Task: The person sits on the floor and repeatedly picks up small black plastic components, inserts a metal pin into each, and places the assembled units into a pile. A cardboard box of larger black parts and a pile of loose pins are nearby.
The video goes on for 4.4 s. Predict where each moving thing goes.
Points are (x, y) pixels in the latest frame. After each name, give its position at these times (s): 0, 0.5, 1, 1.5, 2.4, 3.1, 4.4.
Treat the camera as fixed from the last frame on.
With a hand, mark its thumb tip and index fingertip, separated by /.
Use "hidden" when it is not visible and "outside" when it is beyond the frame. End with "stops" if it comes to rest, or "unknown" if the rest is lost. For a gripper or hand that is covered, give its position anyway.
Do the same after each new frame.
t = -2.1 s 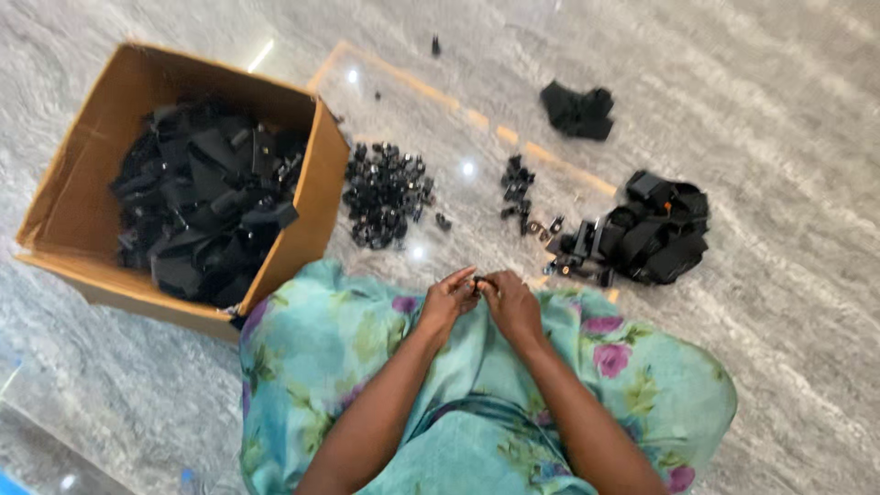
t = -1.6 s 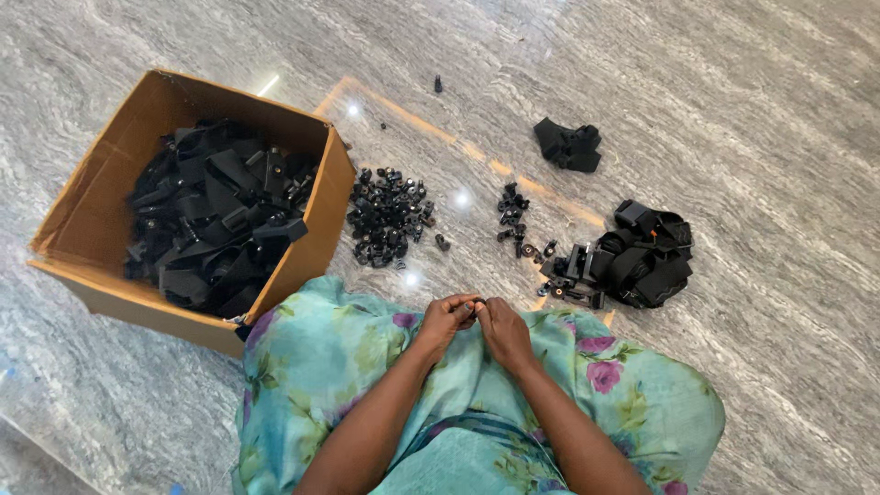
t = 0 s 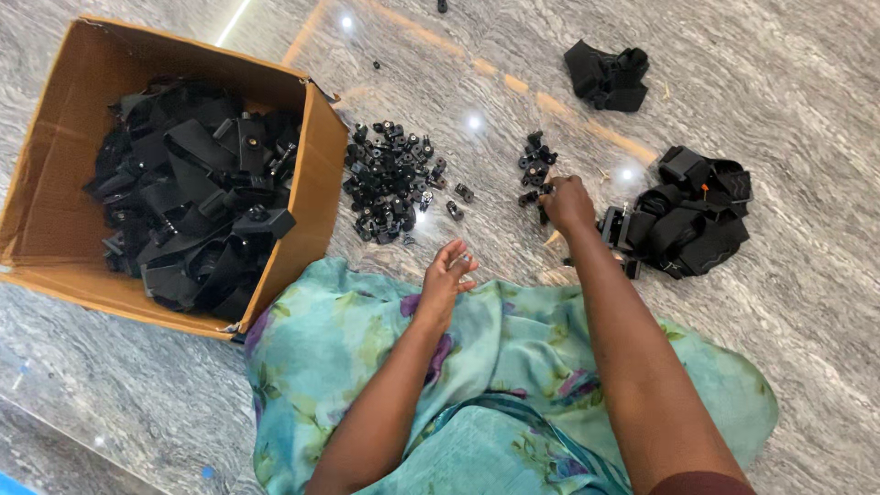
small black plastic mount adapter: (528, 198) (512, 234) (519, 287) (517, 273) (509, 274) stops
small black plastic mount adapter: (546, 190) (543, 205) (539, 219) stops
left hand: (466, 258)/(460, 240) (466, 255)/(461, 238) (521, 295)/(524, 274) (503, 275)/(509, 260) (502, 286)/(494, 252) (504, 287)/(494, 250) (500, 287)/(485, 245)
right hand: (544, 197)/(553, 181) (511, 241)/(527, 228) (518, 294)/(524, 277) (516, 283)/(527, 269) (521, 271)/(515, 265) (535, 255)/(521, 261) (516, 277)/(516, 266)

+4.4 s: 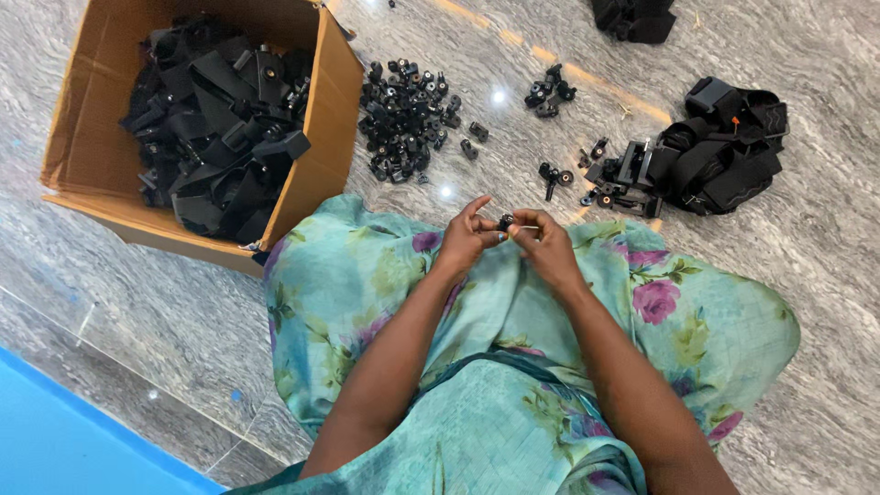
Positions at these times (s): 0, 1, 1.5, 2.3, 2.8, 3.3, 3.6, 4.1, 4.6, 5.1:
small black plastic mount adapter: (505, 221) (507, 226) (507, 228) (471, 181) (465, 154) stops
small black plastic mount adapter: (547, 170) (547, 170) (547, 170) (547, 170) (535, 184) (499, 171) (499, 171) (499, 171) (499, 171) (503, 193)
black thumb screw: (550, 188) (550, 188) (550, 188) (550, 188) (564, 185) (577, 182) (533, 198) (494, 201) (574, 156) (566, 154)
left hand: (502, 238)/(488, 198) (501, 242)/(489, 199) (501, 245)/(491, 201) (476, 195)/(463, 179) (471, 190)/(452, 174) (462, 193)/(454, 181) (481, 206)/(477, 199) (496, 219)/(491, 201) (492, 202)/(475, 187) (485, 206)/(472, 190)
right hand: (516, 226)/(518, 216) (517, 211)/(520, 224) (517, 211)/(518, 223) (587, 173)/(584, 174) (540, 202)/(546, 178) (585, 178)/(589, 169) (539, 192)/(540, 183) (496, 196)/(494, 196) (575, 176)/(583, 160) (504, 206)/(503, 188)

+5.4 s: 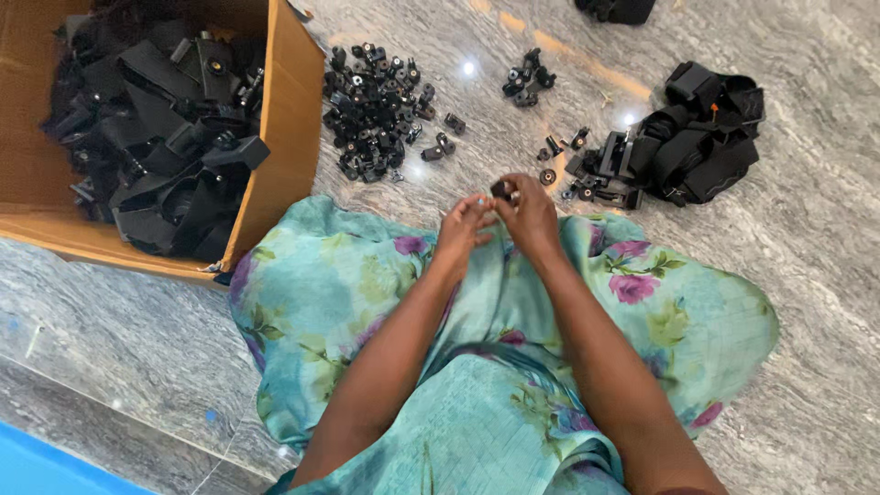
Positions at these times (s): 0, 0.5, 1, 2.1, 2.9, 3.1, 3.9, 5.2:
small black plastic mount adapter: (502, 190) (481, 231) (479, 218) (473, 222) (471, 224) (471, 220) (469, 220) (463, 214)
left hand: (481, 203)/(483, 198) (475, 243)/(477, 225) (474, 226)/(476, 213) (462, 227)/(466, 214) (464, 226)/(469, 214) (463, 224)/(468, 212) (462, 222)/(465, 210) (457, 219)/(457, 208)
right hand: (496, 202)/(506, 180) (519, 226)/(520, 209) (484, 233)/(488, 207) (491, 215)/(495, 214) (491, 223)/(491, 219) (487, 232)/(489, 218) (482, 241)/(482, 220) (500, 250)/(479, 232)

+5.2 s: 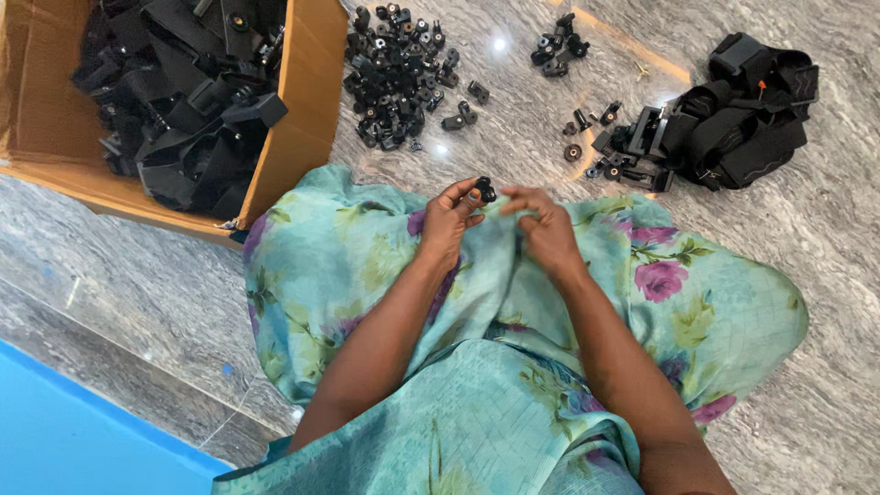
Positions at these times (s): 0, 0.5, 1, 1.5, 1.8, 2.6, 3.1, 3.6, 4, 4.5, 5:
small black plastic mount adapter: (478, 92) (478, 92) (478, 92) (478, 92) (478, 92) (478, 92) (510, 88) (545, 83) (548, 75) stops
small black plastic mount adapter: (485, 188) (486, 188) (480, 184) (484, 181) (455, 121) hidden hidden hidden (549, 113) (514, 186) (517, 196)
left hand: (478, 194)/(479, 182) (481, 196)/(482, 181) (474, 189)/(477, 178) (478, 190)/(477, 175) (449, 121)/(447, 118) (530, 136)/(529, 101) (562, 120)/(565, 75) (555, 111)/(561, 89) (542, 121)/(551, 96) (517, 194)/(524, 179) (518, 198)/(521, 165)
right hand: (522, 227)/(501, 208) (526, 222)/(511, 190) (514, 233)/(494, 224) (513, 228)/(492, 224) (516, 217)/(505, 207) (503, 228)/(501, 217) (493, 243)/(494, 238) (494, 235)/(490, 226) (504, 205)/(502, 197) (523, 188)/(512, 179) (526, 187)/(519, 181)

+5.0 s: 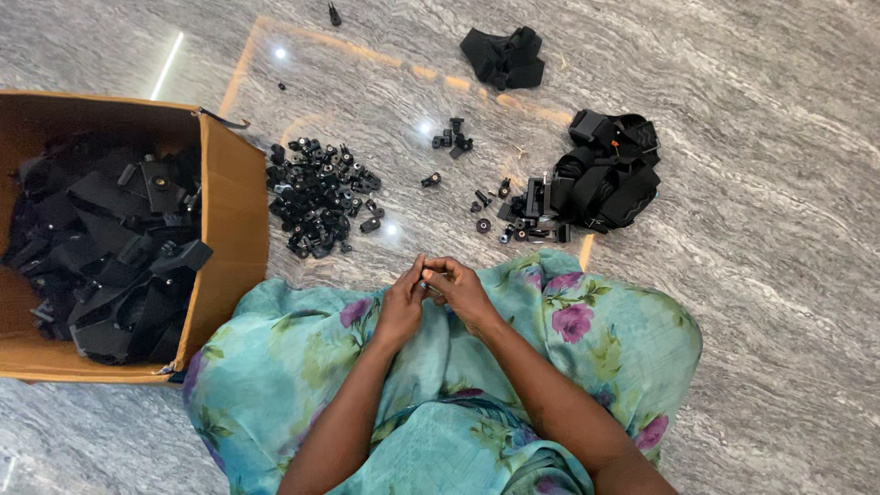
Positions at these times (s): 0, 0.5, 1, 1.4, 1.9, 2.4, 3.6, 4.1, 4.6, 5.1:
small black plastic mount adapter: (425, 282) (431, 271) (424, 268) (420, 265) (420, 266) (408, 256) (415, 261) stops
left hand: (426, 283)/(422, 254) (422, 275)/(427, 261) (427, 281)/(420, 250) (420, 276)/(419, 249) (427, 283)/(423, 255) (416, 268)/(406, 241) (401, 260)/(415, 248) (402, 260)/(416, 250) (404, 264)/(413, 256) (402, 261)/(413, 264)
right hand: (427, 273)/(424, 268) (437, 261)/(437, 255) (425, 264)/(430, 252) (425, 263)/(426, 256) (425, 262)/(424, 265) (429, 256)/(423, 251) (422, 268)/(424, 257) (419, 274)/(419, 253) stops

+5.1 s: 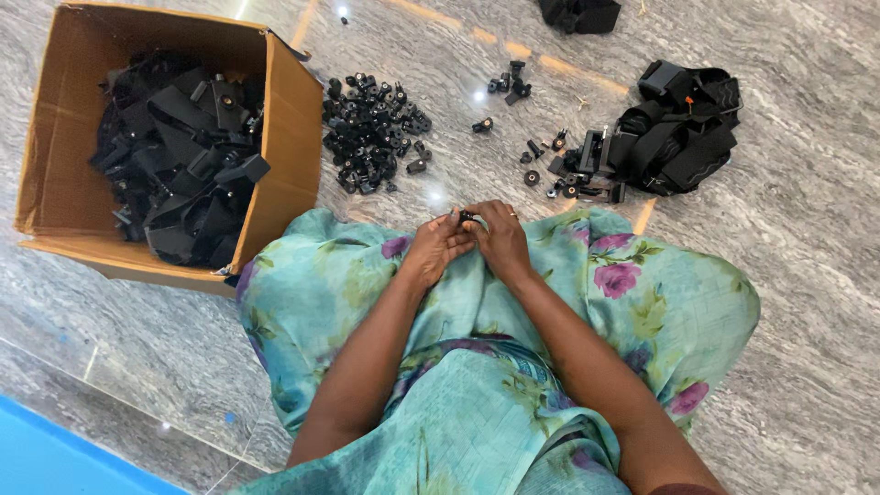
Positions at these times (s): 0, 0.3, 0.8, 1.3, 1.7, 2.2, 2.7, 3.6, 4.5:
small black plastic mount adapter: (483, 125) (483, 125) (483, 125) (478, 162) (474, 191) (444, 218) (455, 216) (465, 220) (460, 210)
small black plastic mount adapter: (467, 216) (450, 203) (428, 155) (422, 167) stops
left hand: (454, 213)/(465, 219) (441, 201)/(444, 204) (430, 154)/(419, 149) (495, 152)/(501, 132) (474, 194)/(476, 182) (431, 214)/(443, 212) (448, 220)/(459, 211) (456, 228)/(463, 219) (455, 218)/(456, 208)
right hand: (468, 225)/(470, 208) (471, 225)/(480, 199) (461, 244)/(465, 226) (461, 264)/(462, 247) (455, 253)/(464, 243) (458, 224)/(456, 202) (460, 216)/(461, 206) (458, 218)/(463, 207) (465, 221)/(470, 212)

